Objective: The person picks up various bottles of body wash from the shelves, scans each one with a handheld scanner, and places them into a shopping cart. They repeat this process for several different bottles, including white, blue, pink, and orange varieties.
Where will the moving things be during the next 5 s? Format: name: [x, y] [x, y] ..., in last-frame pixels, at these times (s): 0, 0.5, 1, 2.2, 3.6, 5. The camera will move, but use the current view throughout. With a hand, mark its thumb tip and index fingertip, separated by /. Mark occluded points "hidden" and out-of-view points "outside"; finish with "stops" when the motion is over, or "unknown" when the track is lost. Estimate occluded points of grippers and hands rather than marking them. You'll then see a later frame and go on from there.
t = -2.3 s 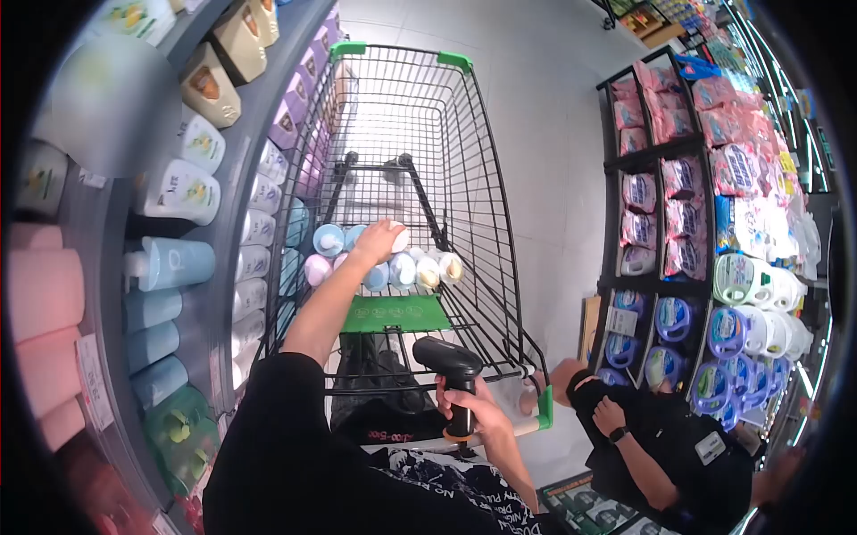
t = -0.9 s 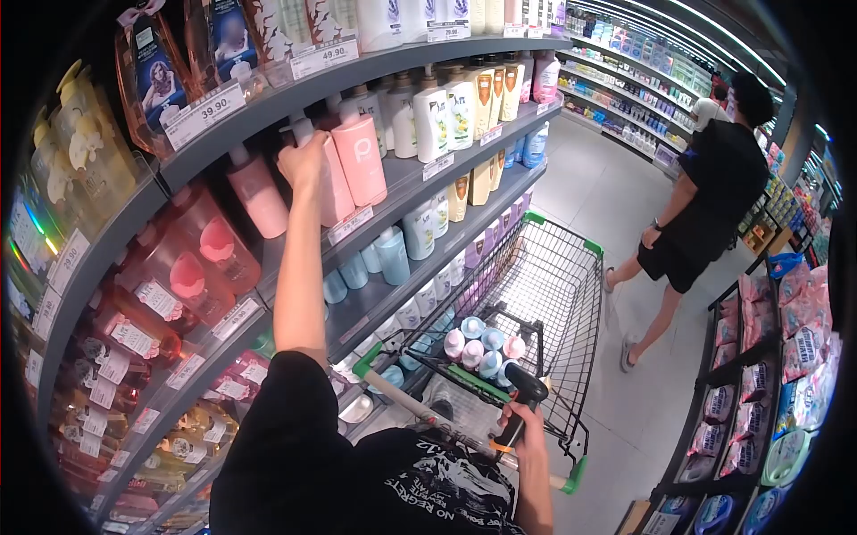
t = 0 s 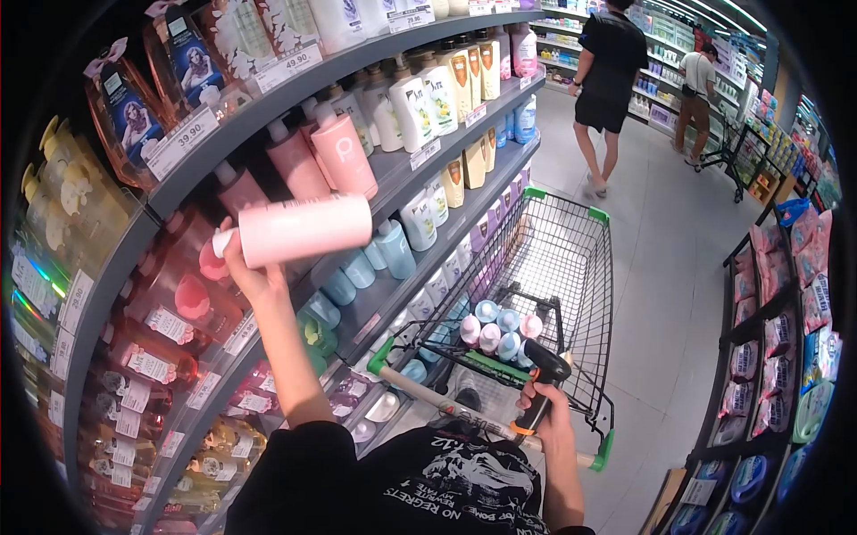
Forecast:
black handheld barcode scanner: [544, 372] [545, 410] [522, 411] [572, 381] [544, 392] [466, 448]
shopping cart with green trim: [525, 305] [525, 305] [525, 305] [525, 305] [530, 314] [487, 352]
opaque pale pink pump bottle: [300, 229] [406, 344] [431, 347] [546, 355] [544, 371] [544, 371]
left hand: [234, 233]/[232, 219] [362, 308]/[381, 284] [422, 303]/[440, 287] [563, 329]/[566, 314] [465, 371]/[477, 366] [433, 410]/[440, 404]
right hand: [538, 385]/[534, 376] [533, 437]/[536, 409] [517, 441]/[513, 412] [560, 388]/[556, 383] [534, 403]/[531, 397] [460, 458]/[460, 450]

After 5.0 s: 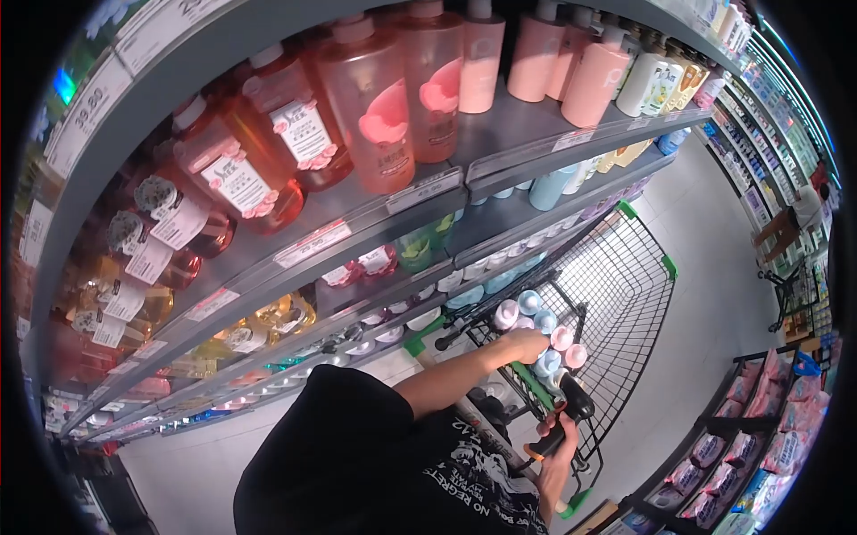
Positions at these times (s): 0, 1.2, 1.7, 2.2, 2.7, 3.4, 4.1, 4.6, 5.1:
black handheld barcode scanner: [570, 407] [547, 428] [558, 425] [545, 416] [500, 430] [590, 438] [599, 449] [588, 441] [591, 440]
shopping cart with green trim: [578, 318] [559, 331] stops
clear yellow pump bottle: [284, 316] [284, 316] [286, 312] [288, 339] [382, 356] [520, 335] [581, 356] [545, 372] [544, 386]
left hand: [532, 354]/[538, 351] [273, 317]/[248, 322] [267, 298]/[250, 300] [259, 358]/[244, 344] [356, 363]/[360, 332] [595, 359]/[606, 342] [628, 382]/[630, 373] [592, 388]/[602, 381] [584, 392]/[594, 378]
right hand: [563, 414]/[560, 406] [550, 436]/[545, 419] [553, 435]/[547, 418] [542, 437]/[533, 413] [488, 468]/[492, 438] [582, 453]/[575, 438] [595, 458]/[587, 446] [588, 450]/[580, 441] [588, 446]/[580, 437]

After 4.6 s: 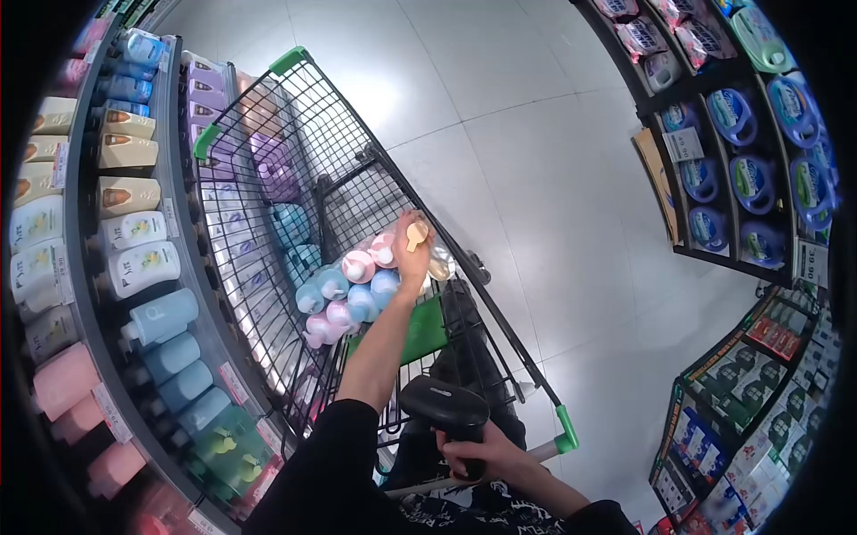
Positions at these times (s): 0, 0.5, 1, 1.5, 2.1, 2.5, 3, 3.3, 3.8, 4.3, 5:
black handheld barcode scanner: [449, 413] [444, 416] [432, 433] [427, 459] [450, 490] [427, 523] [442, 524] stops
shopping cart with green trim: [355, 243] [355, 243] [343, 263] [333, 298] [347, 327] [367, 344] stops
clear yellow pump bottle: [418, 237] [438, 233] stops
clear rose-pink pump bottle: hidden hidden hidden hidden [294, 510] [294, 510] [298, 518] [292, 503] [282, 491] [291, 502] outside
left hand: [428, 233]/[419, 217] [417, 278]/[402, 249] [361, 421]/[367, 400] [374, 436]/[378, 417] [395, 450]/[389, 435] [317, 513]/[303, 510] outside [266, 527]/[260, 522] [256, 510]/[265, 507] [285, 530]/[286, 529] outside
right hand: [446, 450]/[437, 431] [440, 449]/[432, 428] [427, 448]/[426, 434] [429, 470]/[430, 456] [446, 497]/[448, 486] [435, 532]/[429, 520] [438, 530]/[441, 524] [442, 531]/[444, 525] [441, 530]/[441, 524] [442, 531]/[442, 524] outside/[447, 527]

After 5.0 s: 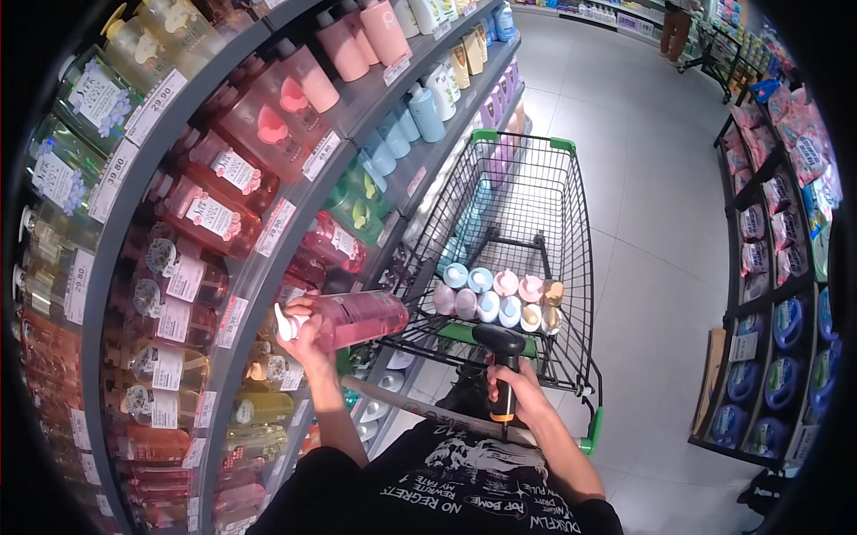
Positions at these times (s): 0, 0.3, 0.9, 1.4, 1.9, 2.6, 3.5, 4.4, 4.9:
black handheld barcode scanner: [501, 352] [510, 352] [534, 347] [541, 338] [534, 332] [513, 329] [494, 340] [493, 342] [503, 338]
clear rose-pink pump bottle: [351, 318] [373, 332] [421, 292] [474, 231] [468, 244] stops
clear rose-pink pump bottle: [336, 242] [336, 242] [336, 242] [336, 242] [336, 242] [336, 242] [340, 246] [328, 281] [359, 271]
left hand: [315, 321]/[306, 312] [322, 345]/[314, 331] [412, 272]/[407, 263] [483, 225]/[482, 219] [473, 244]/[474, 238] [455, 241]/[442, 229] [319, 215]/[322, 225] [293, 299]/[302, 287] [304, 289]/[311, 279]
right hand: [492, 371]/[493, 364] [504, 374]/[497, 365] [528, 361]/[520, 354] [534, 349]/[529, 346] [526, 346]/[520, 344] [509, 348]/[502, 341] [491, 364]/[486, 354] [491, 367]/[484, 353] [502, 366]/[492, 351]

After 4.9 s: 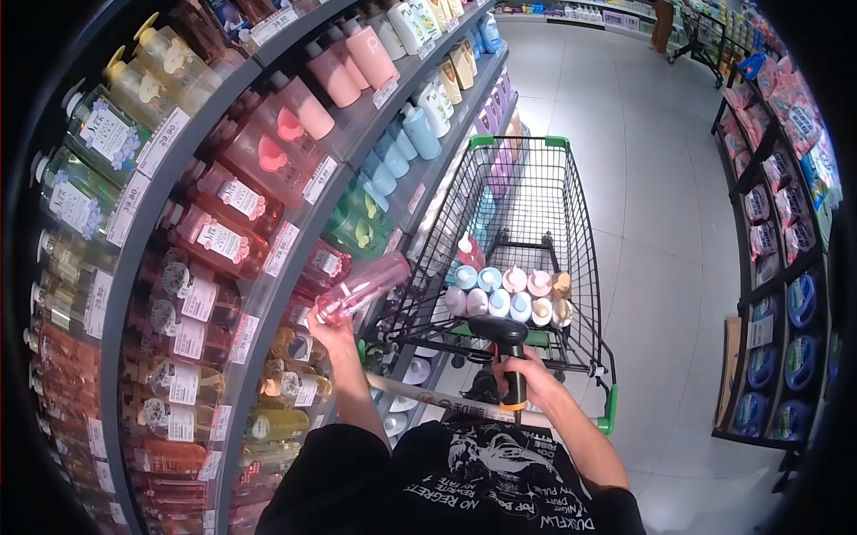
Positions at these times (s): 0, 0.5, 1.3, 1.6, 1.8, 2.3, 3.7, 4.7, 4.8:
black handheld barcode scanner: [502, 340] [513, 335] [524, 324] [529, 319] [530, 315] [528, 310] [526, 315] [490, 305] [490, 305]
clear rose-pink pump bottle: [364, 286] [404, 321] [455, 267] [485, 228] [498, 218] [487, 247] [481, 247] [490, 252] [490, 252]
left hand: [313, 306]/[319, 296] [347, 298]/[352, 288] [433, 242]/[431, 233] [483, 217]/[482, 208] [495, 217]/[498, 206] [483, 256]/[493, 246] [488, 246]/[477, 231] [181, 246]/[164, 251] [179, 227]/[171, 241]
right hand: [502, 368]/[493, 354] [510, 362]/[502, 346] [521, 350]/[512, 333] [524, 340]/[517, 328] [524, 334]/[516, 324] [520, 327]/[512, 319] [519, 336]/[511, 325] [497, 329]/[483, 316] [496, 333]/[481, 317]

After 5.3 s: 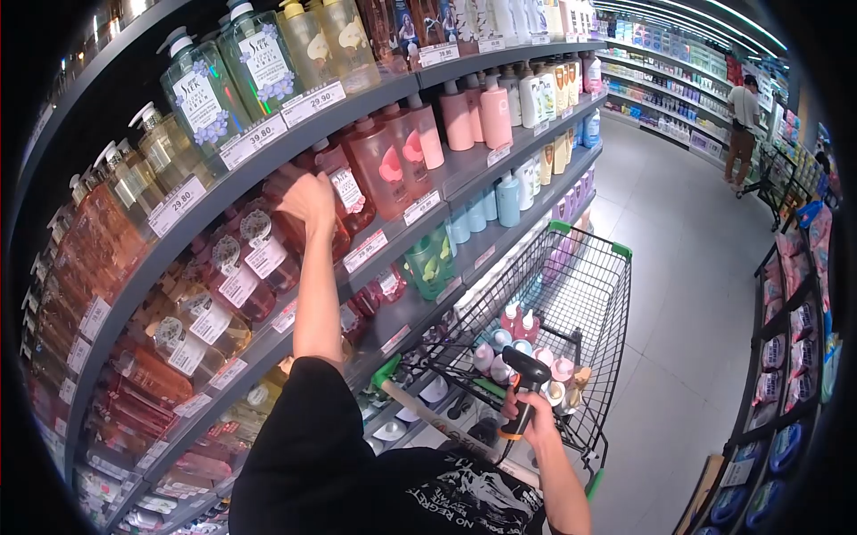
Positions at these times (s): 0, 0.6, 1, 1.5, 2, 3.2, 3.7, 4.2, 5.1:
black handheld barcode scanner: [525, 376] [524, 376] [524, 377] [528, 378] [551, 398] [589, 405] [595, 399] [596, 397] [559, 388]
orange-red pump bottle with floral label: [316, 217] [309, 214] [318, 214] [307, 242] [445, 334] [574, 293] [564, 314] [554, 319] [554, 310]
left hand: [323, 171]/[309, 183] [332, 180]/[290, 199] [326, 189]/[284, 201] [281, 237]/[238, 225] [406, 351]/[408, 280] [564, 304]/[567, 275] [560, 334]/[565, 312] [550, 340]/[553, 317] [423, 214]/[410, 200]
right hand: [521, 396]/[514, 383] [518, 397]/[512, 380] [518, 398]/[512, 383] [520, 399]/[516, 382] [547, 412]/[535, 406] [581, 412]/[576, 406] [587, 405]/[582, 401] [589, 404]/[583, 397] [550, 399]/[547, 392]

